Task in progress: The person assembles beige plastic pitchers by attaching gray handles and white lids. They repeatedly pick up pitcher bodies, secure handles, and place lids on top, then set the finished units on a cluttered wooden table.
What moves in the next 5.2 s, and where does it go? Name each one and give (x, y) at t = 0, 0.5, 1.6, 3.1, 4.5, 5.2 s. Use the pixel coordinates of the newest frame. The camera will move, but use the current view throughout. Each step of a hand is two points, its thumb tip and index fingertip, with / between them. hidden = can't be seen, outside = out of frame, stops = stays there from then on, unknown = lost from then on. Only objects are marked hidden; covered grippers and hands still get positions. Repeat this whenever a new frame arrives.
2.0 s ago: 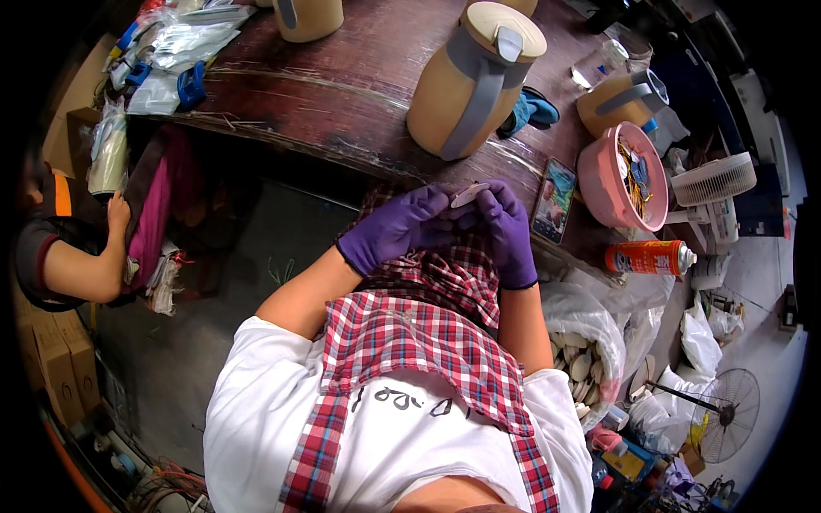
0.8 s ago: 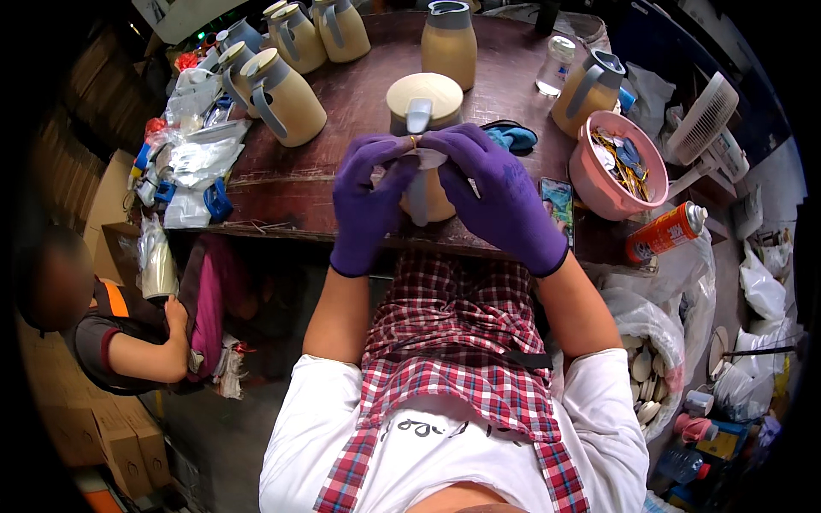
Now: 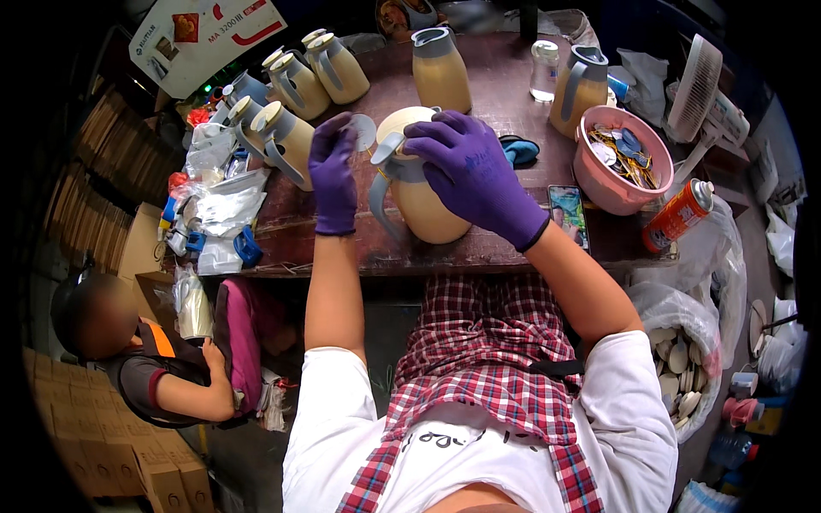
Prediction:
beige pitcher with gray handle and lid: (423, 186) (417, 187) (306, 131) stops
beige pitcher with gray handle: (441, 72) (441, 72) (451, 71) (423, 206) (498, 296) (471, 278)
round cream pitcher lid: hidden hidden hidden (578, 355) (578, 314) (560, 291)
left hand: (349, 133)/(349, 121) (375, 221)/(376, 202) (418, 63)/(405, 41) (361, 224)/(371, 213) (510, 352)/(496, 311) (500, 340)/(495, 310)
right hand: (432, 164)/(414, 148) (428, 176)/(406, 148) (468, 258)/(460, 243) (571, 366)/(584, 349) (584, 301)/(577, 259) (564, 273)/(557, 236)

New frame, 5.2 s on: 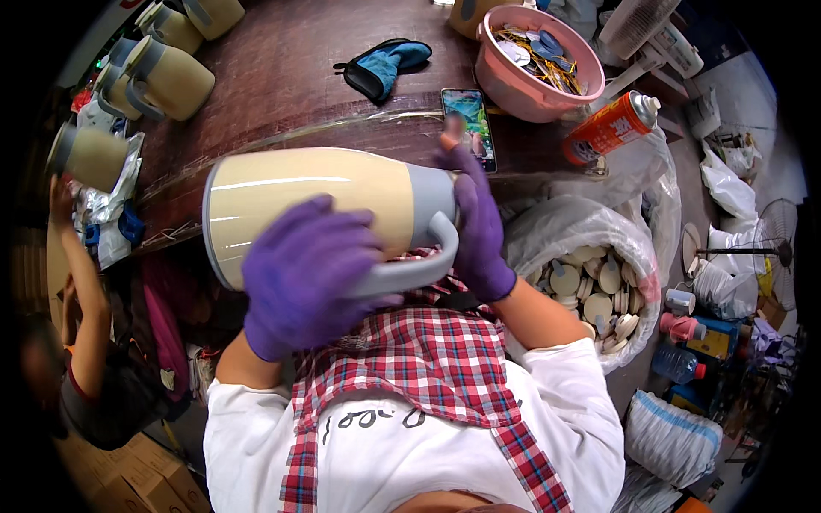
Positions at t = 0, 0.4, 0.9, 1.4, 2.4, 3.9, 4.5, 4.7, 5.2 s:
beige pitcher with gray handle: (331, 215) (331, 233) (323, 271) (345, 238) (353, 254) (304, 104) stops
round cream pitcher lid: (460, 213) (436, 214) (437, 215) (438, 216) (440, 241) (278, 40) stops
round tag with gold tie: hidden hidden hidden hidden hidden (553, 20) (414, 157) (401, 162) (381, 191)
left hand: (379, 290)/(363, 255) (352, 265)/(325, 219) (291, 221)/(303, 206) (364, 283)/(330, 248) (336, 284)/(313, 239) (320, 189)/(307, 164) (390, 184)/(405, 164) (347, 203)/(358, 190) (361, 208)/(374, 196)
right hand: (458, 194)/(447, 148) (440, 196)/(430, 156) (399, 324)/(364, 297) (438, 178)/(420, 154) (440, 217)/(414, 181) (567, 18)/(567, 18) (425, 142)/(421, 133) (417, 152)/(410, 138) (395, 185)/(382, 176)

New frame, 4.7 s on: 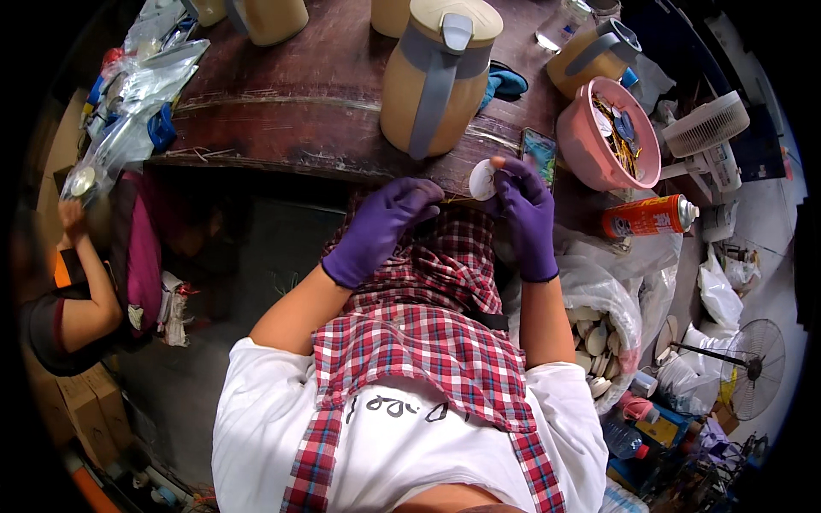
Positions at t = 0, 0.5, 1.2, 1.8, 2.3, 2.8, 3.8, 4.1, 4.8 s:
beige pitcher with gray handle: (436, 83) (436, 83) (436, 83) (436, 83) (415, 105) (271, 5) stops
beige pitcher with gray handle: (389, 17) (389, 17) (389, 17) (389, 17) (389, 17) (389, 17) outside outside (380, 16)
round cream pitcher lid: (457, 18) (457, 18) (457, 18) (457, 18) (411, 31) outside stops
round cream pitcher lid: hidden hidden hidden hidden hidden hidden hidden (533, 393) (508, 321)
round tag with gold tie: (484, 180) (452, 197) (466, 124) (408, 97) hidden hidden hidden hidden hidden
left hand: (421, 195)/(435, 188) (430, 205)/(440, 198) (323, 121)/(337, 98) (392, 122)/(417, 109) (346, 45)/(350, 23) (336, 193)/(343, 179) outside outside (354, 24)/(291, 9)
right hand: (499, 176)/(497, 161) (468, 197)/(460, 184) (466, 136)/(467, 121) (465, 112)/(462, 80) (450, 89)/(463, 52) (410, 161)/(406, 125) (526, 350)/(546, 347) (520, 354)/(545, 353) (509, 322)/(535, 295)

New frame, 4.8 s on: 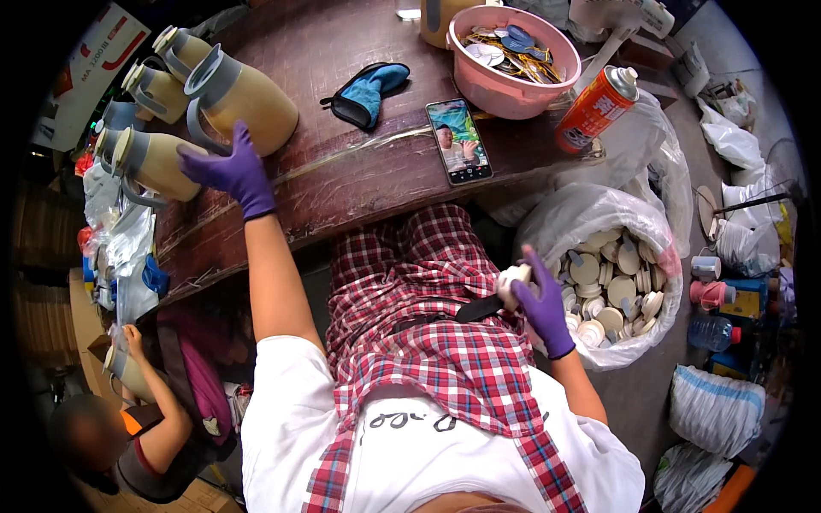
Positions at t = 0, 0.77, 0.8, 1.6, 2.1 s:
beige pitcher with gray handle: (246, 105) (398, 275) (397, 275) (392, 263) (405, 253)
round cream pitcher lid: (514, 286) (485, 238) (487, 240) (495, 250) (488, 199)
left hand: (235, 123)/(182, 146) (347, 254)/(352, 233) (346, 251)/(353, 232) (412, 294)/(394, 255) (446, 297)/(423, 263)
right hand: (515, 287)/(529, 249) (492, 274)/(469, 178) (489, 275)/(461, 183) (493, 221)/(462, 175) (493, 180)/(464, 163)

